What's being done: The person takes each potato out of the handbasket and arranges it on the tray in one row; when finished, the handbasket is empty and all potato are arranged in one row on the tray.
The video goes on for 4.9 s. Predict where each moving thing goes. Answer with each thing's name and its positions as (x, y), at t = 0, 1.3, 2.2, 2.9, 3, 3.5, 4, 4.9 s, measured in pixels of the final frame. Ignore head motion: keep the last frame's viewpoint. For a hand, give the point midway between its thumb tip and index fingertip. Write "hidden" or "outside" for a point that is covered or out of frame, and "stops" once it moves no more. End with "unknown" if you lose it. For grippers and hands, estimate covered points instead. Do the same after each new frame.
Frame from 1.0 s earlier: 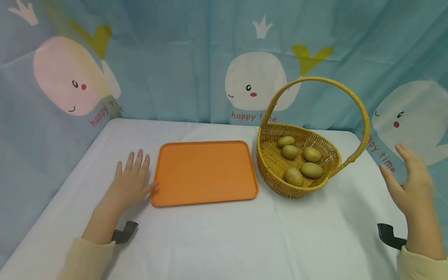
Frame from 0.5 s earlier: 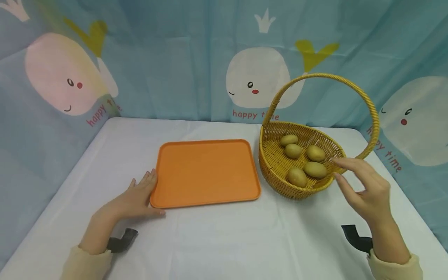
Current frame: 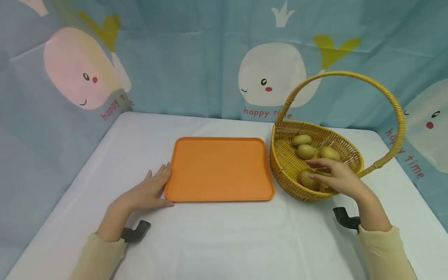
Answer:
yellow-brown potato: (308, 180) (306, 165) (252, 146) (212, 142) (206, 141) (190, 142) (185, 142) (186, 142)
left hand: (167, 186) (179, 173) unknown
right hand: (305, 169) (300, 165) (245, 144) (205, 140) (200, 139) (184, 140) (188, 142) (297, 139)

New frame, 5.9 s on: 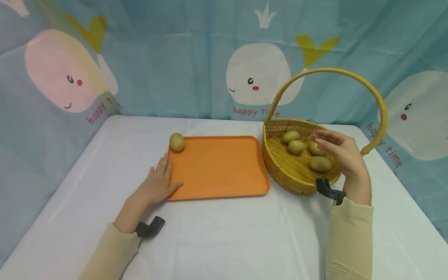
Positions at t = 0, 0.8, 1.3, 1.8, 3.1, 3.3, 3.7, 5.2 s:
yellow-brown potato: (320, 164) (320, 164) (317, 164) (312, 170) (249, 141) (227, 140) (194, 137) (189, 142)
right hand: (313, 137) (306, 147) (312, 162) (306, 168) (244, 140) (224, 139) (192, 135) (191, 146)

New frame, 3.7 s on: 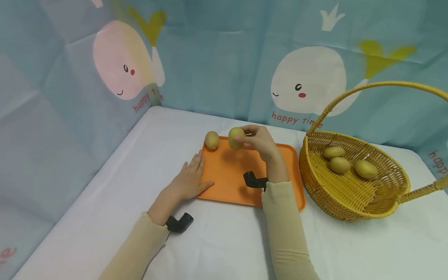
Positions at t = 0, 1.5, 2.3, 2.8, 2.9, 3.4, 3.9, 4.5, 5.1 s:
yellow-brown potato: (237, 138) (227, 142) stops
right hand: (231, 136) (227, 146) (227, 145) (229, 141) (229, 141) (227, 143) (230, 141) (231, 140) (259, 121)

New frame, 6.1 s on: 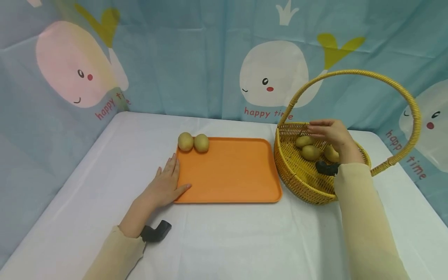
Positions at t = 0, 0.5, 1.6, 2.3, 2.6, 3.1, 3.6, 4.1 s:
yellow-brown potato: (304, 142) (304, 142) (301, 145) (307, 129) (305, 127) (292, 120) (269, 120) (238, 118)
right hand: (307, 124) (306, 134) (297, 143) (306, 126) (303, 124) (290, 118) (267, 119) (236, 117)

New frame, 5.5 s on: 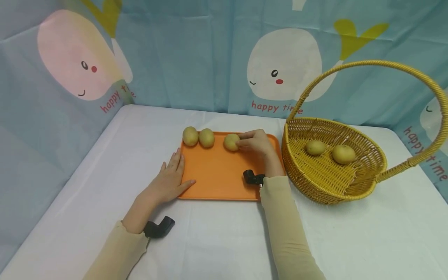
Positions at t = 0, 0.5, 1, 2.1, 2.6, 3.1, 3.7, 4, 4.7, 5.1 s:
yellow-brown potato: (232, 142) (226, 139) (222, 139) stops
yellow-brown potato: (316, 147) (316, 147) (316, 147) (316, 147) (316, 147) (316, 147) (317, 148) (314, 148) (313, 139) (304, 131)
right hand: (232, 139) (226, 137) (222, 136) (232, 128) (287, 114) (320, 122) (312, 139) (308, 144) (307, 134) (298, 126)

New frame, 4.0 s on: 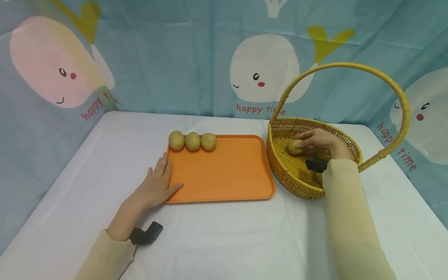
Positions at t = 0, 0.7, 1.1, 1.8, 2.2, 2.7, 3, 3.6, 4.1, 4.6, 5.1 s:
yellow-brown potato: (295, 146) (293, 137) (283, 130) (232, 131) (227, 135) (228, 142) (230, 142) (225, 142) stops
right hand: (291, 143) (289, 133) (279, 126) (230, 126) (224, 130) (224, 137) (227, 138) (225, 139) (225, 140) (226, 138) (229, 129)

